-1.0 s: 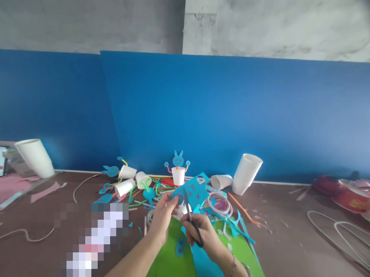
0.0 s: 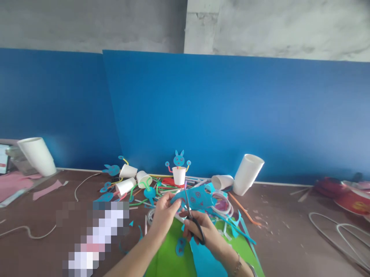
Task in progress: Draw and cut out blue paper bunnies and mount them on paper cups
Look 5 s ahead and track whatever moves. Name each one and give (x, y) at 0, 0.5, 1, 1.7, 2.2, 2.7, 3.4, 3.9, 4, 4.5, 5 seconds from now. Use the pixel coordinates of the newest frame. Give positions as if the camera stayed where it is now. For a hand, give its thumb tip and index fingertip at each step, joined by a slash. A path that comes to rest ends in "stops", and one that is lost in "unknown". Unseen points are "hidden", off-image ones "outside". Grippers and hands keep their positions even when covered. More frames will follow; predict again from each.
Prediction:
blue paper sheet with red drawings: (197, 198) (196, 198) (197, 197) (198, 198) (198, 199) (198, 200) (198, 202) (198, 203) stops
right hand: (183, 219)/(179, 216) (184, 220)/(179, 217) (183, 221)/(179, 217) (183, 219)/(179, 218) (183, 219)/(179, 219) (185, 222)/(181, 221) (186, 223)/(182, 223) (187, 224)/(185, 225) (187, 225)/(185, 225) (187, 226)/(186, 227) (188, 228)/(186, 230)

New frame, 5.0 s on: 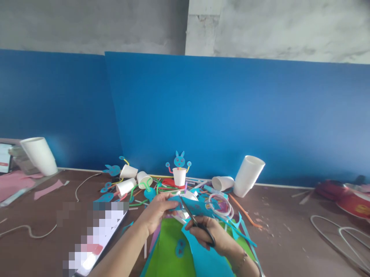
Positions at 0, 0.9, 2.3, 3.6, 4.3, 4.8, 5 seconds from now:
black-handled scissors: (195, 222) (199, 215) (190, 221) stops
blue paper sheet with red drawings: (198, 207) (208, 207) (205, 207) stops
small blue paper paw cutout: hidden (184, 216) (183, 198) stops
left hand: (182, 202)/(178, 202) (186, 222)/(188, 223) (182, 201)/(180, 206) (182, 200)/(177, 204) (182, 202)/(177, 206) stops
right hand: (188, 229)/(186, 232) (188, 219)/(189, 210) (181, 223)/(181, 223) (180, 223)/(183, 230) stops

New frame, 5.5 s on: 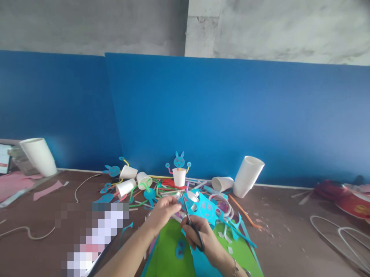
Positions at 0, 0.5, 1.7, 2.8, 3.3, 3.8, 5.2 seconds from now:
black-handled scissors: (190, 222) (189, 223) (189, 224) (188, 226) (188, 228) (188, 232) (192, 223)
small blue paper paw cutout: (180, 201) (179, 202) (179, 204) (177, 206) (175, 210) (175, 218) (174, 249)
left hand: (182, 205)/(179, 209) (181, 206)/(178, 208) (181, 210)/(177, 210) (179, 213)/(175, 212) (178, 215)/(176, 214) (175, 219)/(176, 217) (169, 230)/(170, 225)
right hand: (179, 225)/(183, 231) (180, 227)/(183, 233) (179, 231)/(181, 233) (179, 232)/(182, 239) (181, 237)/(182, 242) (183, 242)/(184, 246) (185, 229)/(184, 231)

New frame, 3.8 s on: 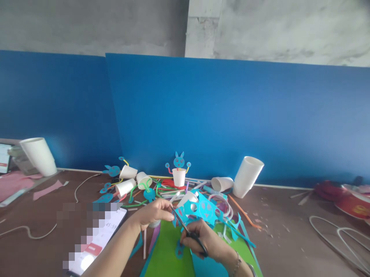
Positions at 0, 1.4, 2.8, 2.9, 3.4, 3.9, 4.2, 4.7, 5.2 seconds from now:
black-handled scissors: (188, 232) (191, 223) stops
small blue paper paw cutout: (174, 218) (173, 249) stops
small blue paper paw cutout: hidden (172, 236) (182, 199) stops
left hand: (174, 219)/(175, 217) (168, 230)/(169, 225) (183, 203)/(179, 211) stops
right hand: (183, 242)/(183, 246) (185, 229)/(183, 231) (179, 225)/(179, 225) (179, 225)/(180, 225) (179, 225)/(180, 227) stops

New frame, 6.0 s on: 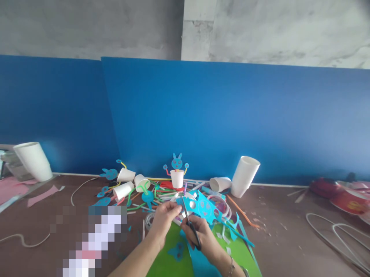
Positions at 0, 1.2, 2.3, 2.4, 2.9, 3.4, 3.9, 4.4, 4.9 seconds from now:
black-handled scissors: (188, 222) (188, 222) (189, 225) (189, 224) (198, 215) (190, 220) (188, 222) stops
small blue paper paw cutout: (180, 202) (180, 204) (178, 205) (178, 205) (185, 215) (181, 201) stops
left hand: (182, 206)/(180, 212) (183, 208)/(179, 212) (180, 208)/(175, 212) (181, 210)/(176, 212) (190, 225)/(186, 220) (182, 206)/(181, 210) (183, 207)/(181, 211) (183, 207)/(180, 211) (181, 207)/(177, 211)
right hand: (178, 224)/(182, 231) (179, 226)/(181, 229) (179, 230)/(182, 233) (180, 226)/(182, 231) (188, 214)/(191, 222) (182, 222)/(182, 223) (179, 226)/(181, 229) (179, 225)/(183, 232) (178, 225)/(183, 233)

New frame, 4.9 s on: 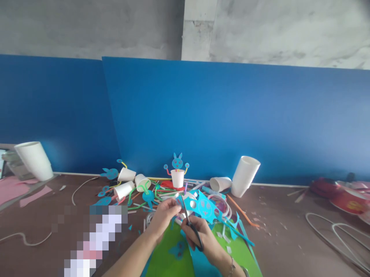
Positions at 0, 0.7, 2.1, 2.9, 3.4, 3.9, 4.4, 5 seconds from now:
black-handled scissors: (188, 222) (188, 222) (188, 222) (187, 222) (187, 223) (187, 223) (187, 224) (204, 214)
small blue paper paw cutout: (179, 200) (179, 201) (179, 201) (179, 202) (179, 204) (179, 207) (179, 209) (178, 234)
left hand: (182, 207)/(178, 210) (182, 206)/(179, 211) (182, 207)/(179, 211) (183, 208)/(179, 213) (182, 210)/(179, 215) (181, 212)/(179, 216) (182, 213)/(182, 216) (180, 232)/(176, 235)
right hand: (179, 224)/(183, 233) (178, 226)/(182, 232) (179, 226)/(183, 232) (178, 227)/(182, 232) (178, 227)/(181, 231) (178, 228)/(182, 234) (177, 228)/(182, 235) (200, 208)/(200, 202)

